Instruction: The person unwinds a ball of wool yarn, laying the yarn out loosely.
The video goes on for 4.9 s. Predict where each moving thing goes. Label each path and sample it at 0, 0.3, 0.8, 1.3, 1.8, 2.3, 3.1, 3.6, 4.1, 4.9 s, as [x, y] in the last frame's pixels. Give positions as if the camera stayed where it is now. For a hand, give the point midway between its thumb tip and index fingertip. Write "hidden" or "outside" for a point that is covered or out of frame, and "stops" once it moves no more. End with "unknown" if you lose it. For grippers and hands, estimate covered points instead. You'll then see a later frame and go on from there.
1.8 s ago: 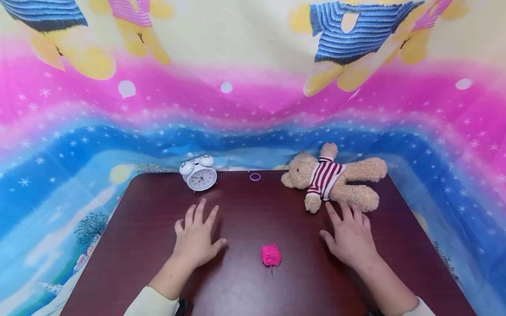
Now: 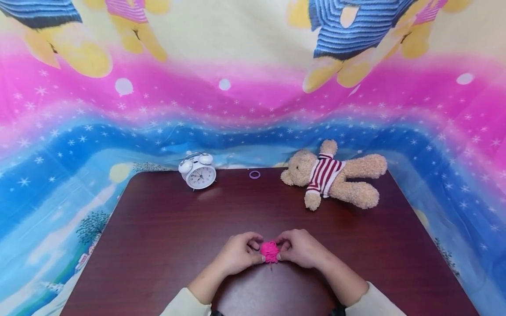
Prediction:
pink yarn ball: [270, 252] [269, 251] [269, 240] [266, 231] [264, 227] [263, 225] [260, 231] [254, 228] [248, 222] [241, 227]
left hand: [260, 249] [262, 249] [262, 239] [258, 231] [256, 226] [254, 224] [252, 232] [246, 233] [245, 221] [237, 227]
right hand: [272, 250] [271, 249] [272, 238] [268, 237] [260, 244] [260, 244] [280, 223] [288, 217] [291, 224] [320, 223]

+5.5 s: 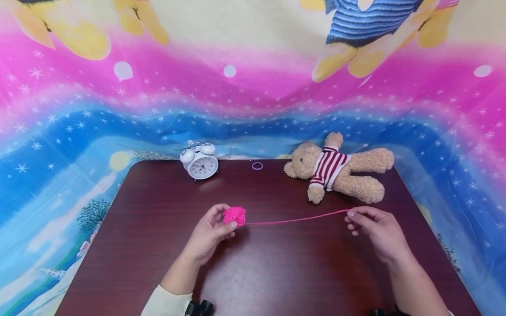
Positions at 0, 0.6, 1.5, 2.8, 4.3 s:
pink yarn ball: [235, 217] [225, 215] [200, 213] [170, 216] [147, 220]
left hand: [230, 217] [220, 215] [196, 213] [168, 212] [140, 213]
right hand: [342, 213] [369, 210] [404, 209] [419, 210] [420, 214]

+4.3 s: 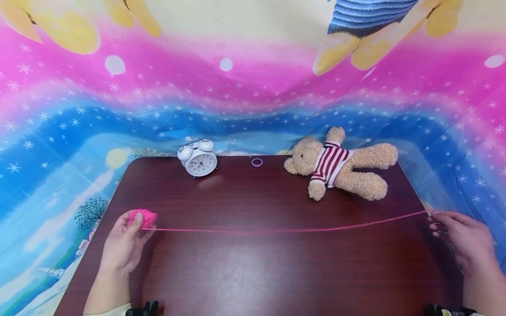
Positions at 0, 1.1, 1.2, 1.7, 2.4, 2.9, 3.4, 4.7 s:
pink yarn ball: [143, 219] [160, 216] [161, 216] [170, 217] [179, 213] [186, 213] [196, 210] [219, 211]
left hand: [137, 212] [156, 209] [158, 208] [163, 211] [170, 208] [177, 207] [186, 205] [214, 204]
right hand: [424, 211] [373, 214] [367, 213] [343, 215] [330, 215] [316, 210] [285, 209] [226, 210]

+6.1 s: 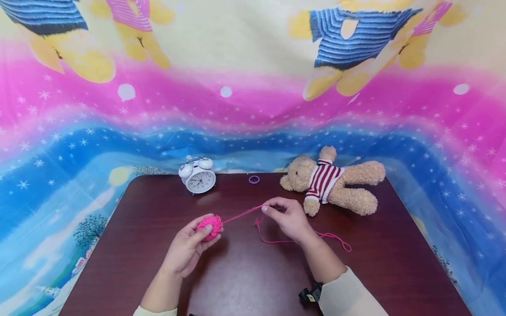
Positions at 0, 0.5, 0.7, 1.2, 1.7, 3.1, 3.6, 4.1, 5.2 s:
pink yarn ball: [210, 228] [206, 227] [205, 228] [206, 227] [206, 225] [193, 225] [186, 225] [177, 226] [142, 228]
left hand: [209, 220] [206, 219] [206, 220] [205, 222] [203, 218] [188, 219] [181, 220] [174, 221] [139, 224]
right hand: [259, 208] [275, 202] [280, 199] [291, 193] [298, 195] [343, 198] [366, 202] [387, 206] [412, 214]

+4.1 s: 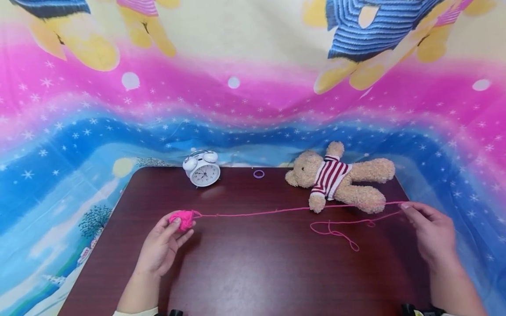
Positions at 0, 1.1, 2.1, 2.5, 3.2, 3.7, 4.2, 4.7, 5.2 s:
pink yarn ball: [182, 219] [147, 221] [146, 216] [163, 215] [180, 215] [188, 214] [195, 215] [199, 214] [201, 215]
left hand: [179, 214] [144, 217] [143, 211] [159, 210] [177, 210] [185, 209] [191, 209] [196, 208] [198, 209]
right hand: [396, 205] [421, 214] [392, 218] [368, 219] [336, 219] [328, 219] [316, 215] [293, 214] [270, 212]

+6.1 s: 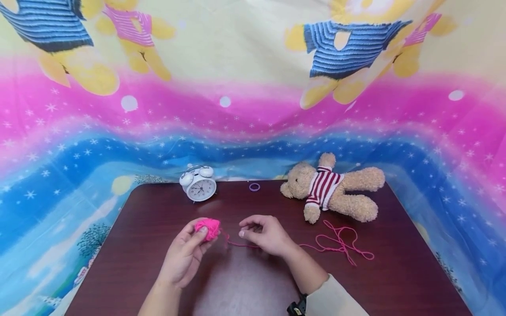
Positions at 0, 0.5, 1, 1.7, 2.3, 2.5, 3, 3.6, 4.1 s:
pink yarn ball: [207, 229] [213, 229] [212, 230] [209, 231] [205, 231] [202, 232] [198, 233] [196, 236] [192, 235]
left hand: [205, 223] [212, 224] [210, 225] [206, 225] [202, 226] [199, 226] [195, 227] [191, 230] [186, 228]
right hand: [236, 230] [222, 233] [231, 230] [252, 225] [271, 223] [277, 223] [293, 222] [305, 221] [314, 221]

